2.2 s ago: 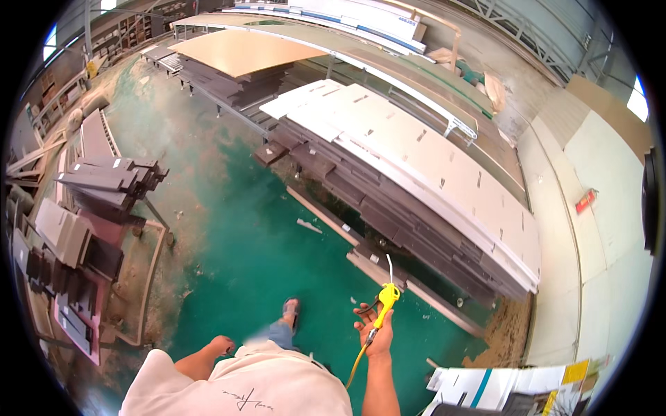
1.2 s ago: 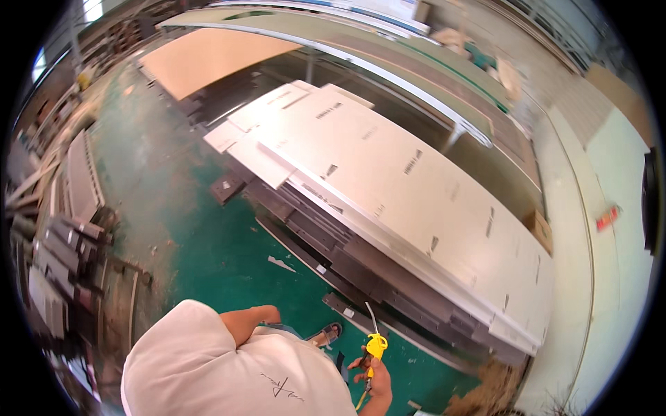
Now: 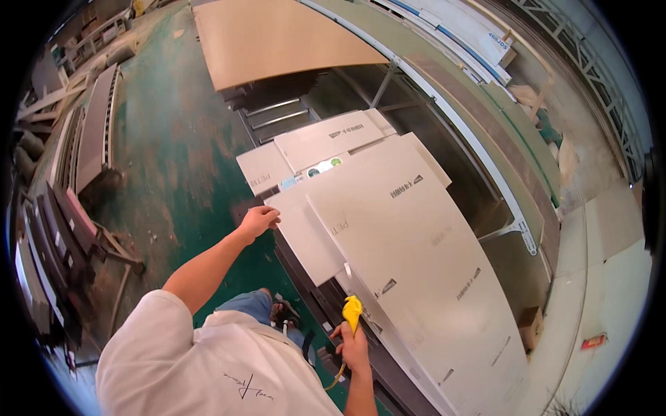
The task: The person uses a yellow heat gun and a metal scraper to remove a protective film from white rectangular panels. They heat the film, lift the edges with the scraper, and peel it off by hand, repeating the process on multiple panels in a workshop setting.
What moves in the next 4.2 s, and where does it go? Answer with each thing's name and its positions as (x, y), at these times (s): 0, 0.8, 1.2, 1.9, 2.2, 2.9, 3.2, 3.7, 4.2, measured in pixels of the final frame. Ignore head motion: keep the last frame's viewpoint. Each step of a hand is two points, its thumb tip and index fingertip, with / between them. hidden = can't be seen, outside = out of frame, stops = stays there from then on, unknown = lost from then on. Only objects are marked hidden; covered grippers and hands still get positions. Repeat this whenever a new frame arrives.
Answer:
yellow air gun with hose: (352, 310) (241, 225) (257, 215) (214, 214) (215, 241) (256, 409) outside outside outside
short white panel: (328, 139) (332, 141) (331, 140) (303, 141) (295, 143) (392, 378) outside outside hidden
long white panel: (263, 168) (263, 168) (264, 181) (223, 184) (219, 204) (250, 364) outside outside outside
left hand: (277, 212)/(279, 214) (286, 153)/(275, 151) (282, 153)/(274, 160) (287, 142)/(275, 150) (279, 138)/(275, 146) (362, 367)/(364, 353) outside outside outside
right hand: (344, 324)/(341, 322) (238, 225)/(246, 224) (250, 212)/(253, 214) (209, 209)/(212, 218) (207, 239)/(212, 245) (247, 400)/(259, 400) outside outside outside

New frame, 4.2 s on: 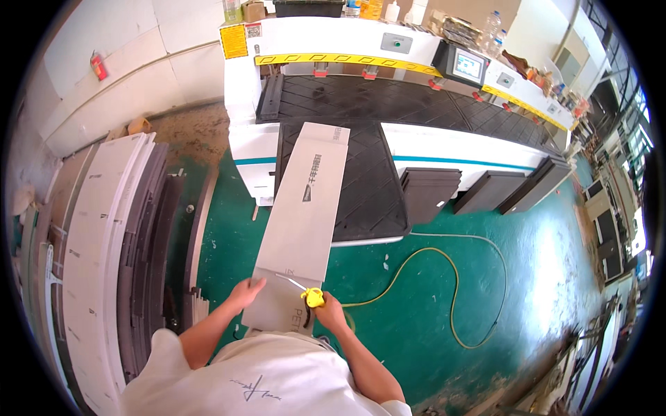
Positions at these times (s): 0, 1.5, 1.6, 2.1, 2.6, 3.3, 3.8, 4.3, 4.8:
yellow air gun with hose: (313, 297) (444, 170) (449, 173) (431, 212) (423, 204) (410, 227) (434, 221) (378, 220) (420, 164)
short white panel: (304, 203) (368, 187) (373, 190) (374, 200) (373, 199) (374, 197) (376, 176) (345, 158) (356, 156)
long white panel: (279, 306) (294, 159) stops
left hand: (265, 282)/(257, 282) (352, 194)/(337, 187) (356, 197)/(343, 189) (327, 224)/(320, 214) (331, 254)/(314, 242) (364, 275)/(340, 246) (354, 233)/(345, 212) (320, 178)/(300, 178) (326, 191)/(308, 181)
right hand: (312, 303)/(318, 295) (456, 170)/(445, 181) (461, 171)/(447, 182) (445, 205)/(450, 218) (435, 203)/(429, 206) (421, 217)/(411, 224) (449, 220)/(426, 213) (392, 224)/(378, 212) (427, 167)/(423, 175)

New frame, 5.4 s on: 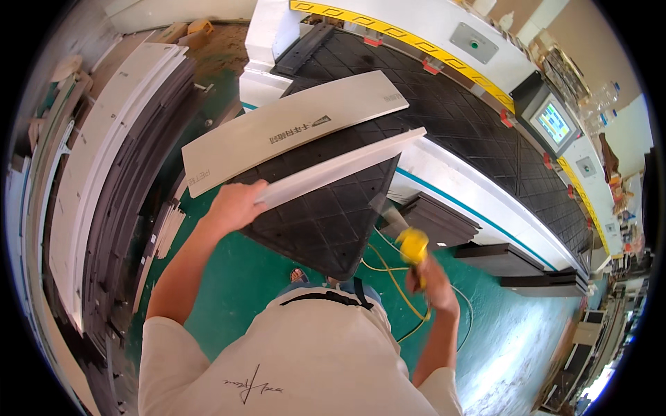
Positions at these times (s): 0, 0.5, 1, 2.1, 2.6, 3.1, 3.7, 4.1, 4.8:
yellow air gun with hose: (412, 245) (396, 289) (271, 246) (249, 240) (333, 200) stops
short white panel: (335, 168) (326, 214) (319, 214) (340, 209) (339, 204) (344, 195) stops
small metal scraper blade: hidden hidden hidden (491, 67) (398, 154) (390, 149) (391, 157) (386, 163) (392, 172)
left hand: (262, 206)/(262, 189) (285, 273)/(297, 251) (308, 295)/(313, 273) (259, 244)/(248, 240) (324, 201)/(323, 182) stops
right hand: (416, 269)/(402, 271) (417, 288)/(410, 290) (273, 265)/(274, 242) (498, 61)/(495, 64) (405, 156)/(402, 152) (399, 155)/(398, 152) (400, 156)/(396, 153) (398, 160)/(391, 158) (408, 173)/(400, 171)

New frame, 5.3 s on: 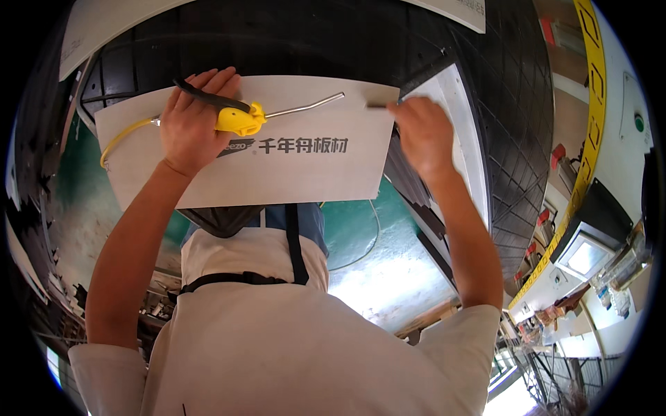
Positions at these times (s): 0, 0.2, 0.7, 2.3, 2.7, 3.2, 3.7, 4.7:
yellow air gun with hose: (240, 120) (243, 121) (241, 123) (89, 140) (100, 138) (96, 142) (101, 141) (103, 141)
small metal scraper blade: (378, 106) (364, 227) hidden (280, 61) (429, 108) (443, 102) (414, 90) (438, 107)
left hand: (226, 104)/(235, 76) (227, 107)/(235, 77) (227, 109)/(234, 80) (112, 141)/(107, 143) (118, 141)/(117, 149) (113, 147)/(114, 150) (118, 145)/(119, 147) (120, 143)/(121, 146)
right hand: (403, 120)/(392, 108) (381, 229)/(374, 224) (396, 131)/(391, 123) (284, 79)/(289, 71) (426, 109)/(428, 108) (440, 111)/(443, 108) (406, 100)/(413, 97) (436, 116)/(439, 115)

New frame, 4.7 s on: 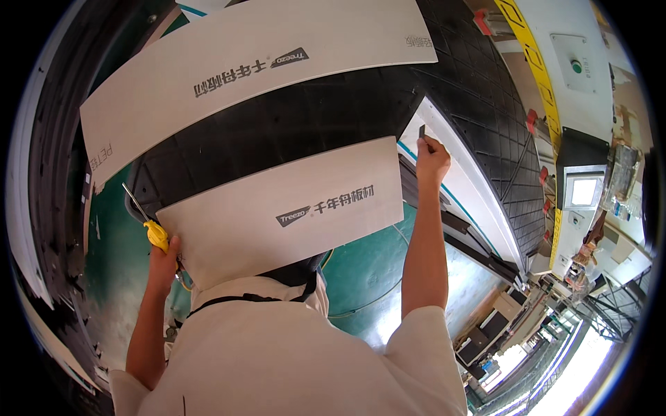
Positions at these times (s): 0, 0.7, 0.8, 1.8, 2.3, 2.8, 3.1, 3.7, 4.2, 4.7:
yellow air gun with hose: (157, 235) (162, 236) (162, 234) (168, 229) (174, 230) (174, 238) (167, 243) (167, 238) (160, 252) (168, 246)
short white panel: (286, 213) (286, 215) (287, 216) (263, 220) (261, 220) (253, 226) (250, 226) (275, 217) (282, 206) (261, 214)
small metal scraper blade: (421, 132) (298, 155) (255, 164) (192, 180) (166, 188) (164, 194) (188, 182) (243, 157) (409, 127) (304, 144)
left hand: (176, 234)/(175, 237) (180, 237)/(180, 240) (181, 237)/(179, 240) (183, 240)/(185, 236) (191, 240)/(194, 239) (191, 248)/(194, 245) (190, 250)/(189, 244) (187, 243)/(185, 245) (183, 255)/(180, 251) (191, 255)/(190, 244)
right hand: (422, 140)/(424, 138) (304, 166)/(301, 158) (266, 180)/(262, 171) (309, 146)/(314, 144) (177, 197)/(176, 198) (171, 203)/(172, 205) (156, 217)/(157, 214) (247, 167)/(248, 165) (411, 137)/(413, 132) (267, 157)/(267, 156)

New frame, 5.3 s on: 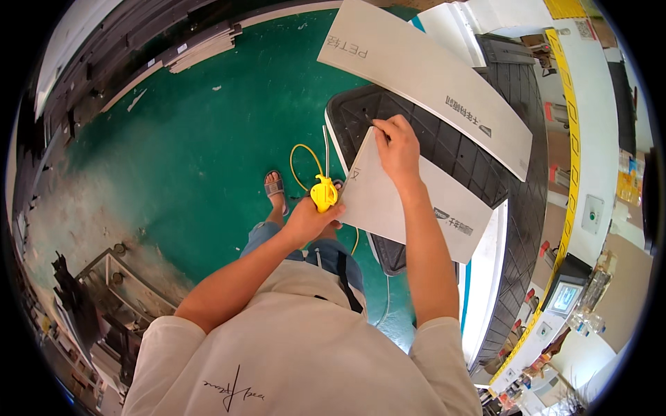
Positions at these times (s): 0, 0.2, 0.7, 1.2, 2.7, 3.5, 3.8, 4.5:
yellow air gun with hose: (324, 193) (322, 196) (308, 209) (302, 212) (296, 206) (382, 138) (433, 149) (413, 133)
short white panel: (416, 200) (413, 195) (406, 193) (404, 193) (402, 194) (428, 210) (426, 208) (412, 204)
small metal scraper blade: (368, 118) (364, 121) (365, 121) (360, 139) (365, 125) (403, 254) (412, 283) (470, 265)
left hand: (344, 206)/(340, 204) (343, 206)/(339, 205) (335, 218)/(333, 216) (325, 236)/(335, 215) (325, 225)/(333, 215) (377, 152)/(375, 139) (429, 153)/(426, 139) (412, 142)/(405, 132)
right hand: (378, 129)/(377, 125) (374, 130)/(372, 126) (375, 128)/(374, 126) (370, 160)/(364, 153) (373, 137)/(370, 132) (396, 262)/(403, 253) (414, 286)/(416, 283) (469, 268)/(470, 268)

